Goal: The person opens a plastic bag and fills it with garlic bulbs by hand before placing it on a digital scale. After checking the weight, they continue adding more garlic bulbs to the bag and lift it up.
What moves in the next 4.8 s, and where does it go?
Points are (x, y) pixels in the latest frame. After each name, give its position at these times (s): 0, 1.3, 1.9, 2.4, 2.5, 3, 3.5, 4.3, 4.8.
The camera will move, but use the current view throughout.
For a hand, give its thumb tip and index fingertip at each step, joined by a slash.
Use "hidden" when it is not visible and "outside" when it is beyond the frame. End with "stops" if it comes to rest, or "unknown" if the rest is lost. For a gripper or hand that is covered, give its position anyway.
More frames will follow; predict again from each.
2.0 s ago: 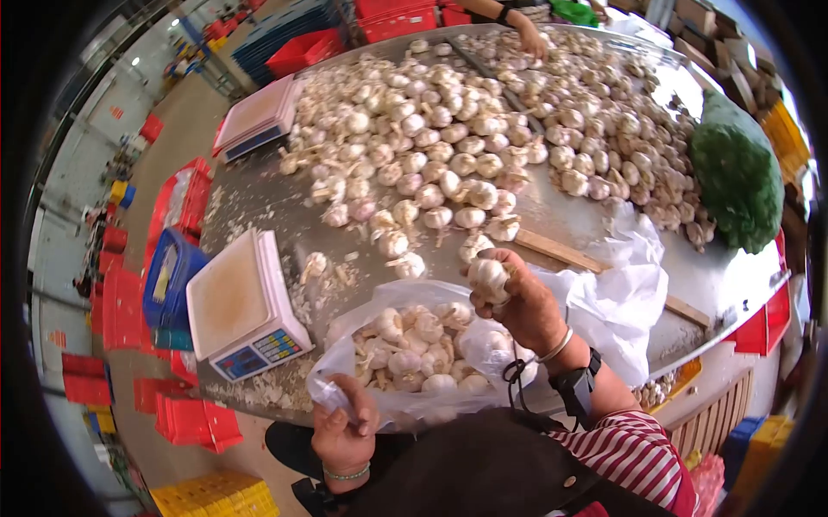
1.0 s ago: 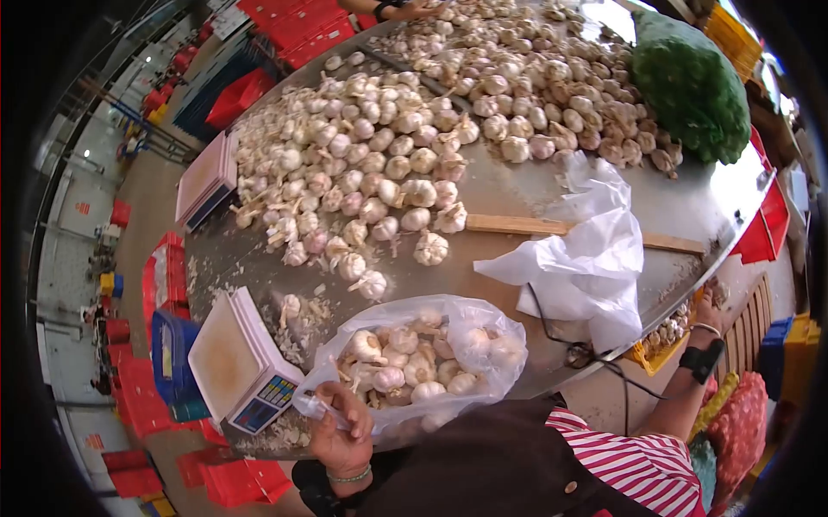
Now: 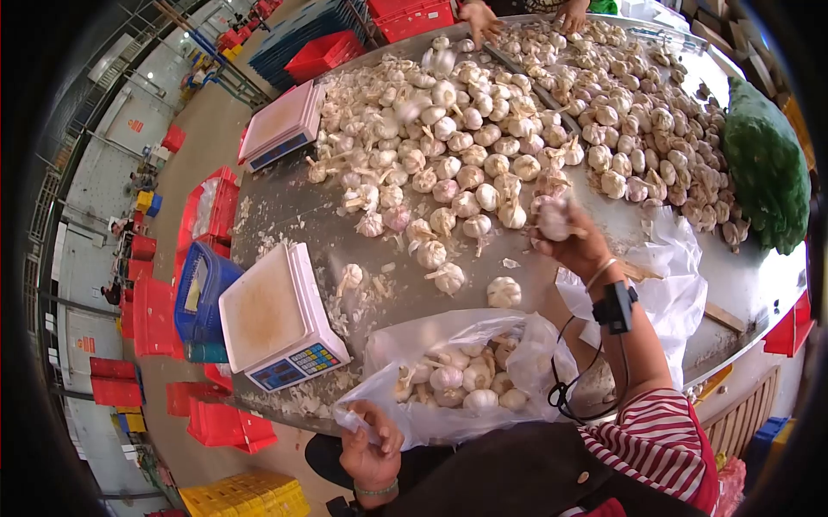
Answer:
translucent plastic bag of garlic: (459, 375) (410, 427) (451, 415) outside outside (467, 425) (453, 412) (440, 414) (446, 413)
left hand: (354, 431)/(364, 400) (318, 468)/(321, 411) (261, 383)/(288, 355) unknown
right hand: (561, 200)/(537, 207) (438, 382)/(427, 356) (587, 384)/(604, 357) (653, 403)/(671, 335) (649, 408)/(670, 345) (592, 357)/(590, 307) (528, 307)/(526, 296) (502, 401)/(490, 364) (526, 390)/(513, 359)

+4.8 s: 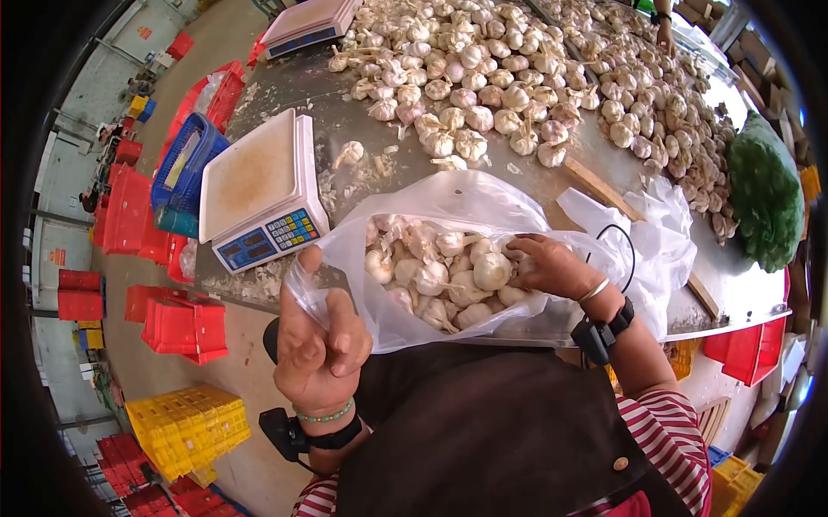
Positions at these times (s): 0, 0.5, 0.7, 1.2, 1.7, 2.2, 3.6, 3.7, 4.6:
translucent plastic bag of garlic: (446, 265) (454, 265) (448, 268) (303, 335) (392, 273) (689, 168) (454, 258) (290, 258) (96, 189)
left hand: (309, 344)/(311, 241) (308, 340)/(311, 236) (297, 342)/(303, 240) (221, 384)/(212, 329) (244, 323)/(245, 271) (99, 340)/(120, 89) (224, 253)/(270, 252) (111, 250)/(145, 244) (73, 214)/(80, 197)
right hand: (519, 285)/(510, 248) (592, 245)/(599, 221) (624, 218)/(615, 224) (286, 331)/(220, 282) (599, 209)/(555, 177) (795, 258)/(755, 184) (762, 237)/(759, 199) unknown

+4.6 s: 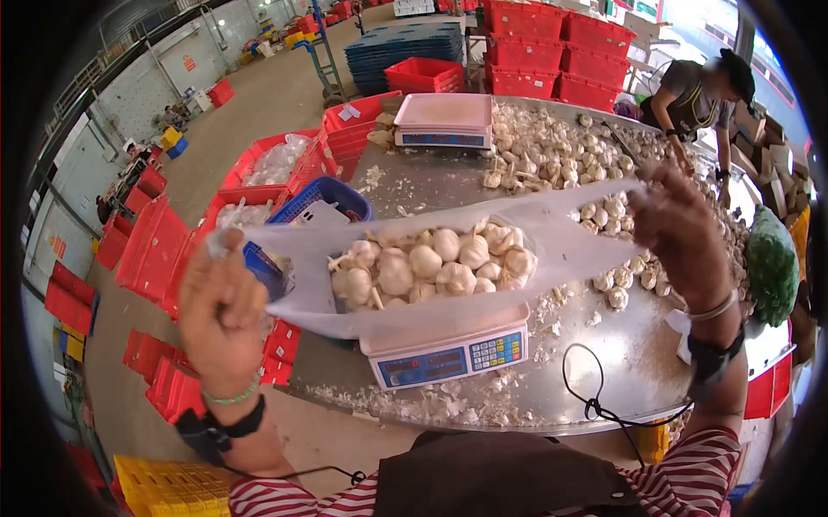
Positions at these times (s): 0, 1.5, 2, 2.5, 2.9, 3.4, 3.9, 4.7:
translucent plastic bag of garlic: (430, 262) (326, 265) (336, 276) (324, 320) (352, 309) (360, 280) (345, 274) (355, 295)
pair of garlic bulbs: hidden (421, 252) (428, 232) (514, 310) (567, 354) hidden hidden hidden
left hand: (207, 259)/(231, 230) (263, 285)/(259, 238) (268, 290)/(267, 253) (301, 302)/(283, 256) (329, 294)/(308, 250) (329, 298)/(313, 257) (314, 310)/(300, 276) (334, 306)/(308, 269)
right hand: (653, 199)/(639, 173) (425, 274)/(419, 241) (427, 247)/(422, 216) (493, 322)/(514, 269) (560, 364)/(567, 342) (543, 334)/(534, 318) (438, 290)/(446, 260) (461, 279)/(458, 248)

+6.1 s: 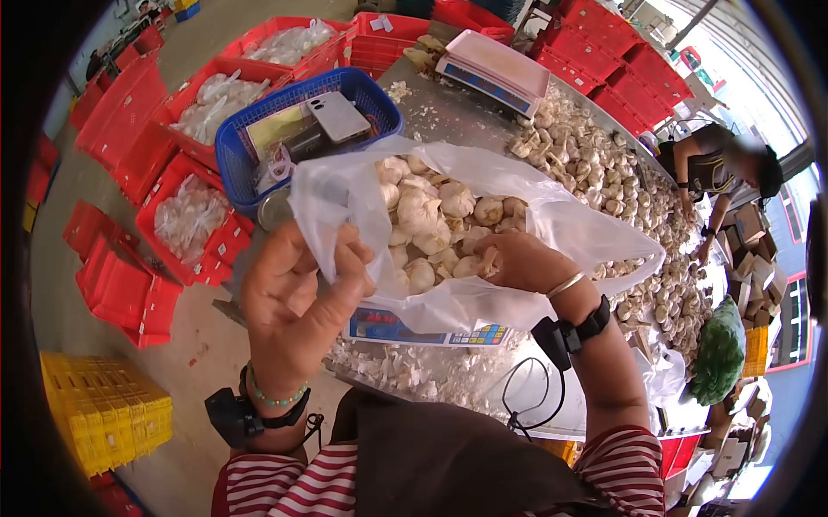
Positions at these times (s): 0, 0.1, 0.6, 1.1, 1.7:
translucent plastic bag of garlic: (450, 235) (449, 234) (468, 238) (455, 257) (458, 275)
handful of garlic bulbs: (486, 262) (489, 262) (491, 263) (559, 396) (537, 410)
left hand: (363, 288)/(349, 225) (362, 276)/(345, 217) (389, 271)/(378, 216) (393, 260)/(387, 203) (417, 272)/(402, 220)
right hand: (480, 286)/(474, 252) (484, 285)/(478, 252) (483, 252)/(490, 250) (612, 371)/(589, 359) (632, 325)/(628, 313)

